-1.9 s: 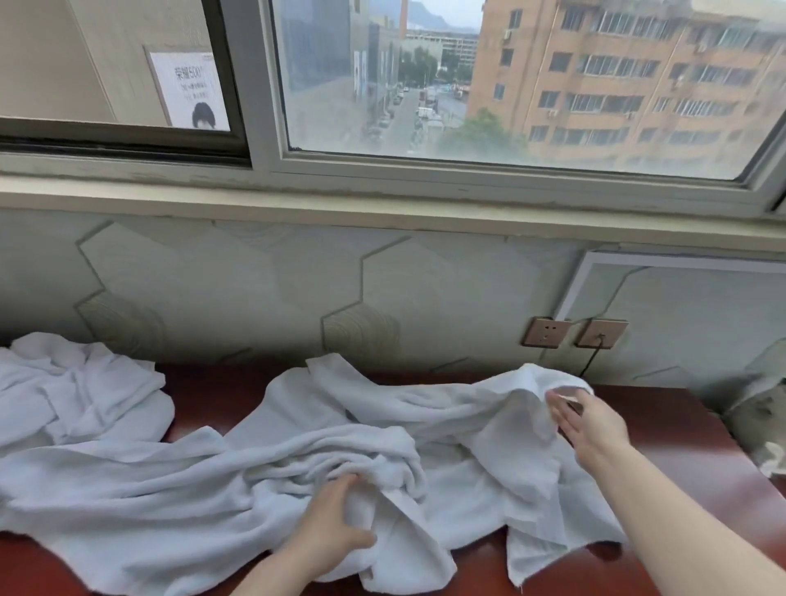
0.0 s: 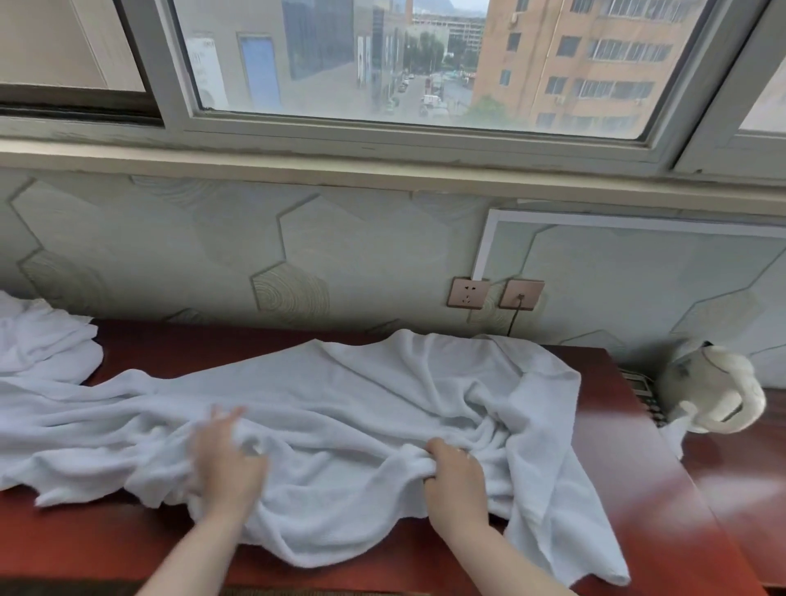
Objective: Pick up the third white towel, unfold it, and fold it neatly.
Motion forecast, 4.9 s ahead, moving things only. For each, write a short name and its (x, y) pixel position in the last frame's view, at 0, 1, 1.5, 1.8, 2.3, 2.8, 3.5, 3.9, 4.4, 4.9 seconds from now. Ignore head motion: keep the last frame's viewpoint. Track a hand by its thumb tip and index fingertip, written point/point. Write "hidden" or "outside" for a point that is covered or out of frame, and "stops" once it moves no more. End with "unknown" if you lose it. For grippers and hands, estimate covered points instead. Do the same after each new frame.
white towel: (338, 442) (297, 421) (315, 436) (319, 443) (336, 443) (351, 436) (384, 439) (430, 438) (355, 443) (243, 447)
left hand: (261, 448)/(247, 412) (332, 492)/(341, 448) (297, 490)/(298, 445) (330, 493)/(320, 445) outside/(492, 578) (519, 561)/(511, 536) (594, 502)/(594, 504) (627, 440)/(625, 443) (409, 400)/(404, 396) (187, 458)/(201, 453)
right hand: (439, 471)/(426, 463) (434, 490)/(425, 449) (477, 497)/(495, 467) (449, 512)/(440, 463) (513, 477)/(494, 455) (519, 423)/(501, 395) (544, 358)/(532, 351) (571, 305)/(557, 297) (467, 292)/(456, 282) (304, 273)/(293, 264)

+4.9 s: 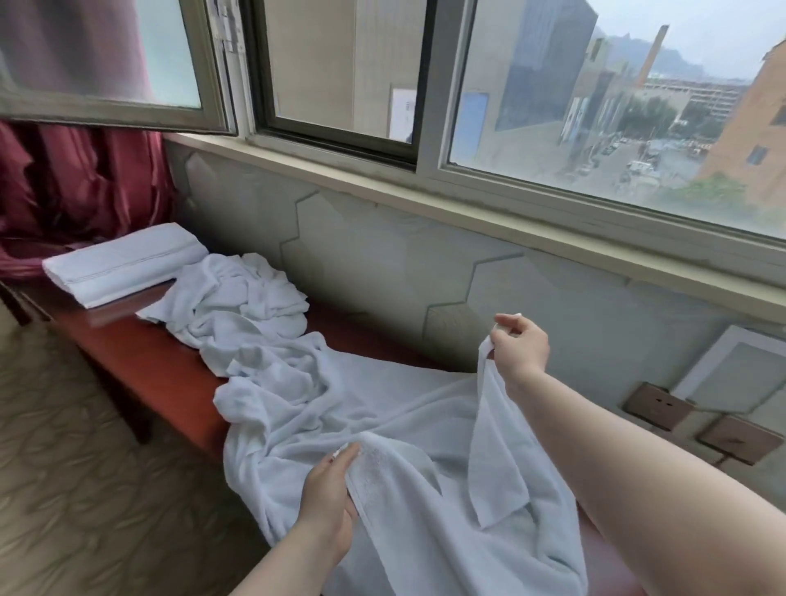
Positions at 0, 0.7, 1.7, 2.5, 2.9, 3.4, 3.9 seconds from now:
white towel: (399, 461) (292, 388) (309, 385) (307, 385) (319, 379) (313, 374) (310, 371)
left hand: (359, 447)/(367, 448) (197, 355)/(206, 357) (241, 357)/(232, 356) (232, 298)/(230, 289) (248, 365)/(260, 357) (219, 383)/(236, 379) (264, 325)/(267, 324)
right hand: (496, 327)/(490, 316) (312, 267)/(308, 260) (265, 325)/(262, 316) (315, 342)/(317, 323) (282, 344)/(286, 327) (256, 335)/(274, 334) (230, 330)/(233, 320)

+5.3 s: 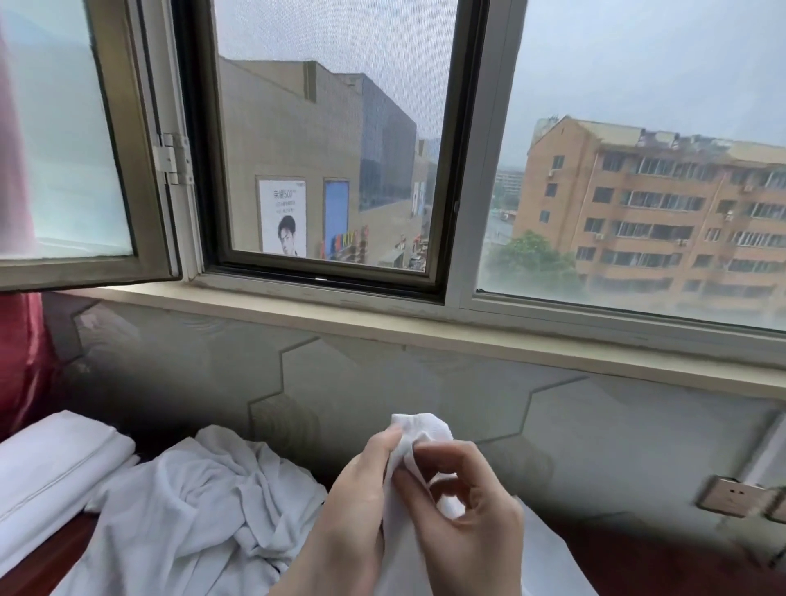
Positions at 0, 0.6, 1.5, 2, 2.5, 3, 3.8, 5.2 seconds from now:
white towel: (403, 535) (402, 525) (419, 561) (421, 568) outside outside outside outside
left hand: (413, 425)/(433, 462) (453, 419)/(466, 416) (441, 404)/(451, 420) (399, 367)/(405, 385) (330, 439)/(326, 465) (197, 538)/(207, 541) (330, 545)/(334, 580) (374, 554)/(383, 580)
right hand: (395, 473)/(411, 456) (406, 450)/(420, 404) (435, 448)/(457, 445) (398, 492)/(419, 496) outside outside (514, 561)/(497, 524) outside

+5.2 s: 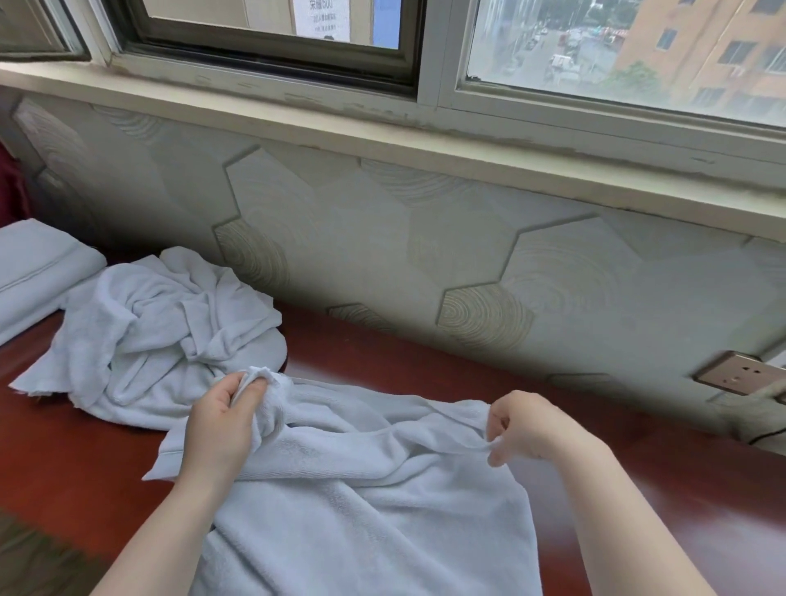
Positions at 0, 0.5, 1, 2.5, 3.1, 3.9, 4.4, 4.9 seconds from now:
white towel: (362, 492) (365, 502) (357, 500) outside (279, 557) (300, 512) (303, 494) (300, 510)
left hand: (262, 372)/(268, 396) (278, 380)/(283, 398) (252, 375)/(256, 395) (244, 509)/(256, 475) (241, 524)/(247, 493) outside/(185, 589) (186, 586)/(200, 561) (200, 572)/(210, 544)
right hand: (492, 463)/(498, 442) (463, 457)/(476, 451) (506, 422)/(516, 422) (244, 491)/(241, 483) (330, 480)/(299, 445) (365, 414)/(354, 413) (376, 392)/(386, 350) (338, 361)/(326, 353)

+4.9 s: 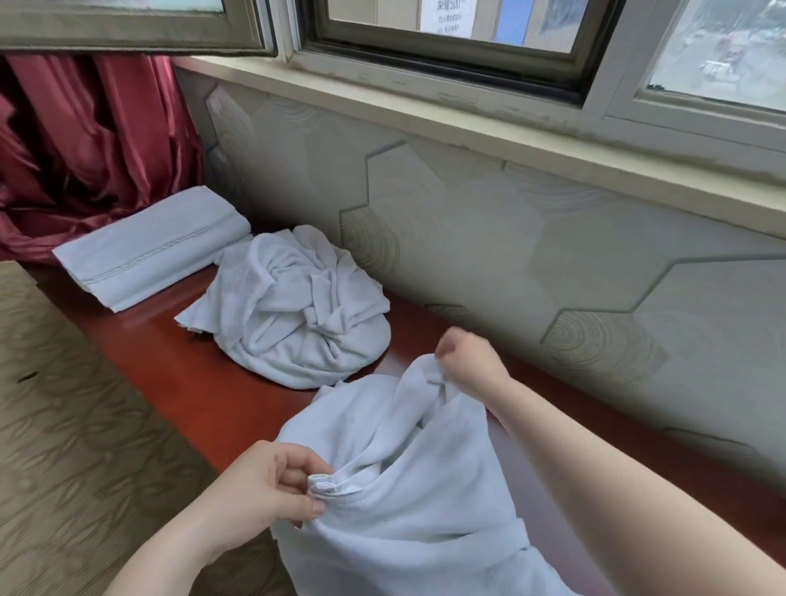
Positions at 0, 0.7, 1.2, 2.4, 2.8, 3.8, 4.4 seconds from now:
white towel: (405, 492) (417, 495) (416, 493) (410, 483) (414, 476) (410, 464) (332, 493)
left hand: (327, 518)/(335, 497) (344, 552)/(371, 536) (339, 546)/(358, 525) (327, 521)/(344, 504) (331, 516)/(345, 499) (314, 485)/(325, 468) (194, 343)/(192, 327)
right hand: (450, 358)/(437, 348) (438, 446)/(452, 458) (471, 417)/(460, 427) (483, 397)/(486, 359) (497, 420)/(500, 385) (493, 347)/(502, 338) (568, 379)/(557, 389)

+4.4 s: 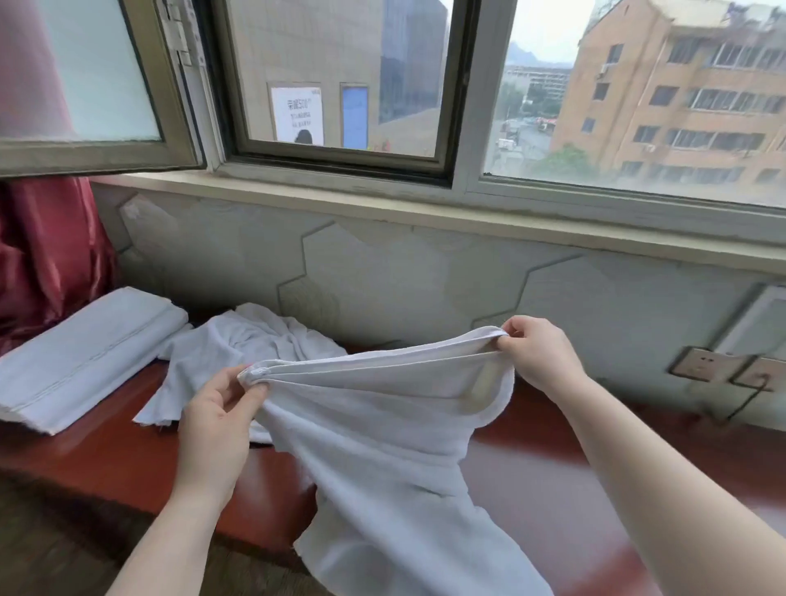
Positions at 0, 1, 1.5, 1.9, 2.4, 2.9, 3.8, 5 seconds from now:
white towel: (393, 455) outside outside outside outside outside hidden outside
left hand: (266, 380)/(269, 365) (132, 354)/(114, 339) (151, 357)/(126, 342) (150, 385)/(136, 367) (194, 479)/(206, 480) outside outside outside
right hand: (504, 340)/(500, 348) outside outside outside outside outside unknown

